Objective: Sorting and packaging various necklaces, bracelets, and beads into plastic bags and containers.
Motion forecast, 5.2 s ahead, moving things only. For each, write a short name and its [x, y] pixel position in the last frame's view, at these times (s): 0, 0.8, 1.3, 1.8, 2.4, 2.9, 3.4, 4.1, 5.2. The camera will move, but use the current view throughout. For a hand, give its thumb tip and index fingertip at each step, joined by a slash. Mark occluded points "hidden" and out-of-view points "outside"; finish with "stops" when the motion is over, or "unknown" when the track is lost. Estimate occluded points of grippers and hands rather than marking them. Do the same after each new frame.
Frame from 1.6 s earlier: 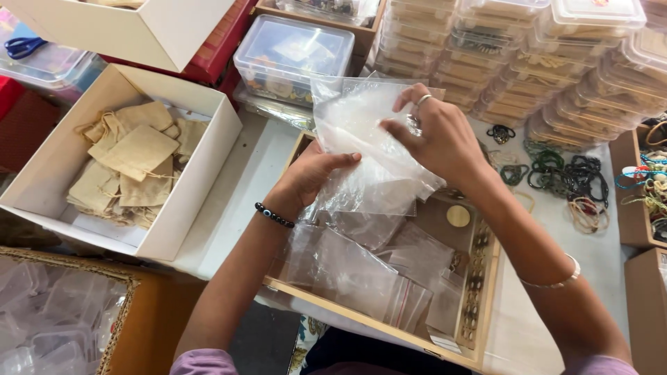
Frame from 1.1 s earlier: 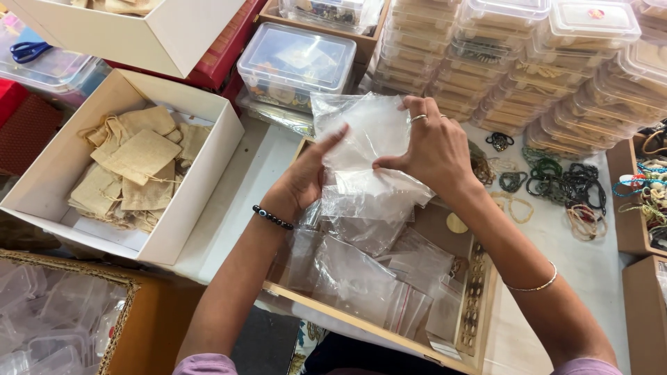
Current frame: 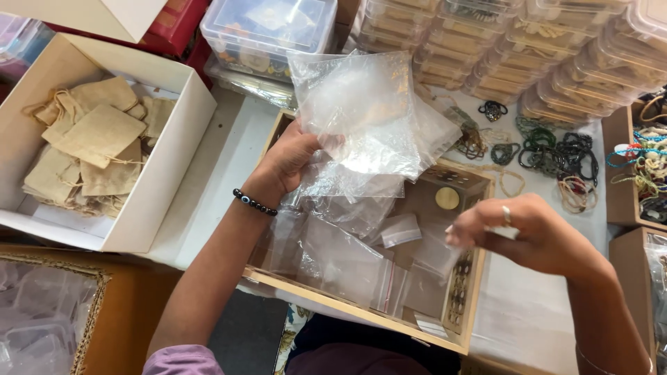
bundle of clear plastic bags: [360, 123] [349, 127] [335, 82] outside outside outside outside outside outside
wooden tray: [370, 234] [370, 234] [370, 234] [370, 234] [370, 234] [370, 234] [370, 234] [370, 234] [334, 230]
left hand: [341, 140]/[342, 117] [332, 125]/[345, 121] [325, 113]/[323, 89] outside outside outside outside [302, 0]/outside [387, 284]/[431, 231]
right hand: [471, 245]/[461, 236] [378, 175]/[378, 163] [367, 155]/[358, 128] outside outside unknown

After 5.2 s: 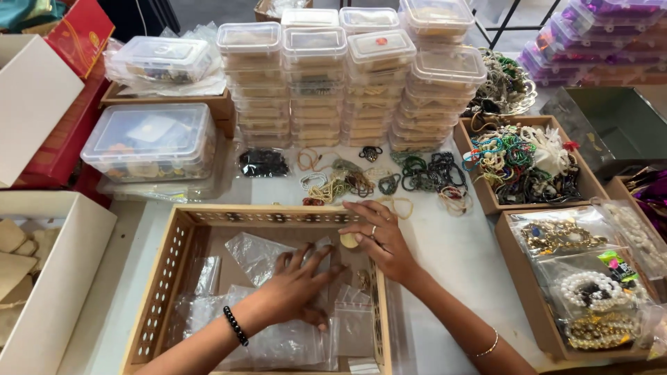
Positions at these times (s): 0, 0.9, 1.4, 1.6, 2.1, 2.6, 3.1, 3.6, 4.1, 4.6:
wooden tray: [266, 294] [285, 288] [283, 291] [277, 288] [288, 287] [292, 289] [298, 274] [284, 282] [287, 292] [287, 295]
small round cream disc: [349, 240] [349, 240] [349, 240] [349, 240] [349, 240] [340, 233] [339, 221] [332, 223] stops
large clear plastic bag: [261, 258] [261, 258] [297, 253] [288, 258] [259, 259] stops
loose small clear zip bags: [271, 331] [237, 302] [237, 302] [237, 302] [237, 302] [259, 299] [252, 294] [265, 287] [261, 280] [250, 265]
left hand: [319, 330]/[343, 267] [283, 223]/[289, 205] [293, 240]/[293, 226] [288, 297]/[306, 252] [281, 267]/[293, 231] [192, 276]/[194, 277] [216, 252]/[222, 248] [297, 272]/[318, 254] [282, 267]/[304, 233] [258, 233]/[277, 212]
right hand: [357, 239]/[342, 230] [360, 232]/[345, 227] [358, 231]/[342, 227] [357, 232]/[343, 227] [358, 233]/[343, 229] [348, 258]/[338, 233] [350, 239]/[347, 224] [332, 235]/[338, 220] stops

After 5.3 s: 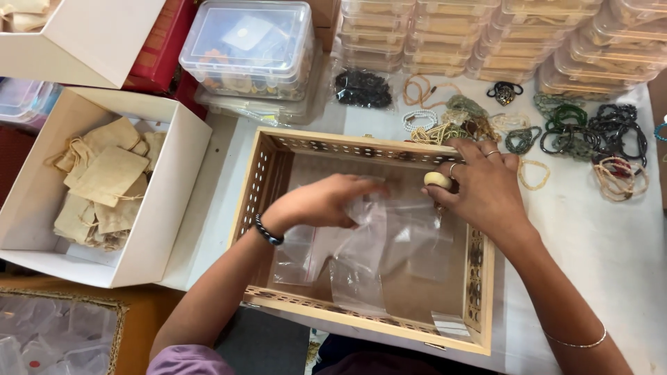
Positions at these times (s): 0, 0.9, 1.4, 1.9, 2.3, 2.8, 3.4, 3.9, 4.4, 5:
wooden tray: [370, 237] [380, 227] [377, 224] [382, 215] stops
white box of cloth pouches: [99, 185] [99, 185] [99, 185] [99, 185] [99, 185] [99, 185] [99, 185] [99, 185] [99, 185] [88, 200]
small round cream disc: [438, 180] [450, 166] [464, 167] hidden hidden hidden hidden hidden hidden [284, 158]
large clear plastic bag: [401, 234] [401, 234] [384, 198] [36, 91] outside outside outside outside hidden hidden
loose small clear zip bags: [349, 250] [359, 232] stops
left hand: [352, 224]/[387, 175] [269, 200]/[265, 187] [359, 179]/[358, 172] [121, 89]/[125, 89] outside outside outside outside [245, 22]/[250, 21] [171, 198]/[157, 193]
right hand: [430, 194]/[445, 181] [441, 176]/[450, 159] [456, 173]/[466, 159] [395, 117]/[392, 126] outside outside outside outside outside [293, 169]/[275, 138]

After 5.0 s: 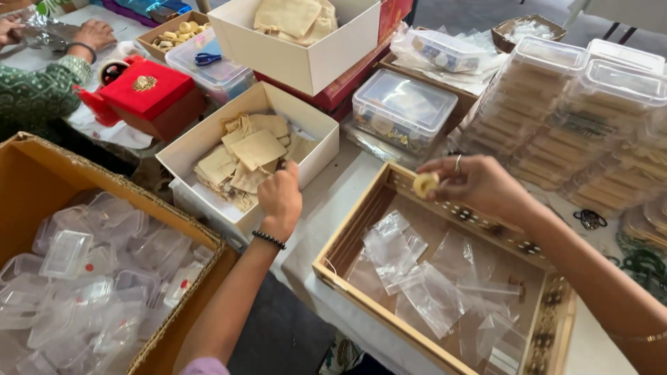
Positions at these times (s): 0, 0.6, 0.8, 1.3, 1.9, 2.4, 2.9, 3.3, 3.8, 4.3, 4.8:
wooden tray: [446, 283] [446, 283] [442, 281] [358, 225] [304, 184] [311, 193] [311, 193] [306, 193] [307, 207] [307, 201] [316, 200]
white box of cloth pouches: [250, 156] [220, 159] [211, 152] [171, 125] [175, 135] [193, 130] [159, 168] [190, 155] [240, 136] [242, 131] [290, 165]
small round cream disc: [425, 184] hidden hidden hidden hidden hidden hidden hidden hidden hidden [441, 219]
left hand: [295, 182]/[290, 174] [273, 175]/[263, 166] [266, 173]/[257, 165] [234, 146]/[219, 136] [246, 158]/[233, 147] [251, 160]/[239, 154] [222, 194]/[199, 185] [249, 186]/[229, 180] [285, 167]/[277, 157] [287, 162]/[276, 146] [436, 259]/[434, 260]
right hand: [430, 194]/[421, 169] [545, 308]/[585, 347] [539, 316]/[571, 356] [446, 260]/[451, 279] [350, 208]/[357, 223] [339, 194]/[343, 196] [352, 204]/[320, 201] [365, 221]/[356, 215] [363, 231]/[354, 222] [361, 223]/[355, 211] [437, 212]/[437, 186]

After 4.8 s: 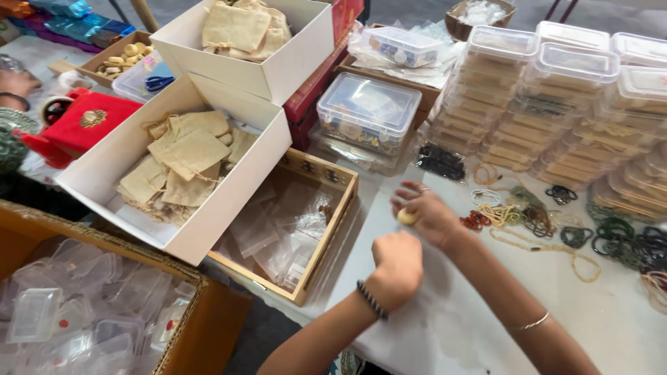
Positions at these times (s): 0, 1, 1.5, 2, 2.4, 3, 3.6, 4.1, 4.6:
small round cream disc: [407, 216] [480, 205] outside outside hidden hidden hidden hidden hidden
loose small clear zip bags: [281, 231] [281, 231] [281, 231] [281, 231] [281, 231] [281, 231] [272, 247] [263, 245] [263, 245]
small clear zip bag: hidden hidden hidden hidden hidden hidden hidden [268, 228] [461, 216]
left hand: [407, 258]/[406, 259] [412, 219]/[408, 220] [403, 215]/[396, 219] [393, 213]/[385, 216] [397, 215]/[390, 218] [384, 244]/[375, 243] [282, 230]/[279, 199] [263, 210]/[265, 204] [463, 236]/[464, 230]
right hand: [403, 210]/[400, 183] [488, 199]/[477, 189] outside outside outside [496, 315]/[488, 306] [490, 310]/[484, 302] [490, 310]/[483, 303] [493, 280]/[485, 269]

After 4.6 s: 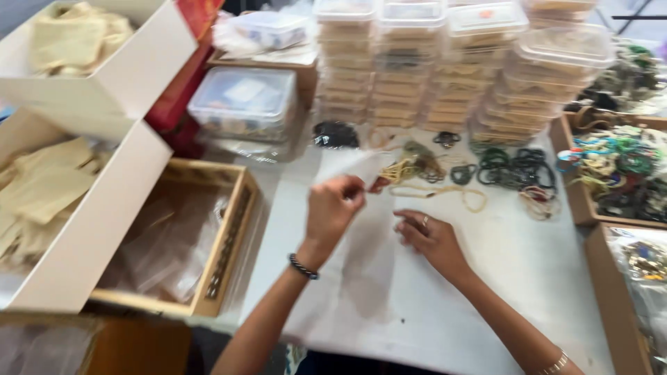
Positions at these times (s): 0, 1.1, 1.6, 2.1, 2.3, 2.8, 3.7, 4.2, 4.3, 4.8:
small clear zip bag: [352, 172] [400, 196] [422, 213] [405, 222] [403, 224] [397, 223] [400, 223] [410, 243] [407, 246] [407, 248]
left hand: [357, 190]/[358, 184] [394, 201]/[391, 200] [417, 239]/[416, 231] [372, 187]/[384, 210] [378, 189]/[396, 215] [381, 202]/[379, 198] [375, 195]/[376, 192] [411, 274]/[430, 212] [411, 273]/[427, 209] [414, 278]/[420, 205]
right hand: [403, 226]/[397, 217] [419, 209]/[419, 210] [412, 215]/[413, 207] [413, 220]/[414, 211] [412, 221]/[414, 206] [411, 220]/[414, 207] [408, 223]/[414, 217] [410, 225]/[409, 208] [406, 229]/[407, 207] [399, 233]/[402, 205]

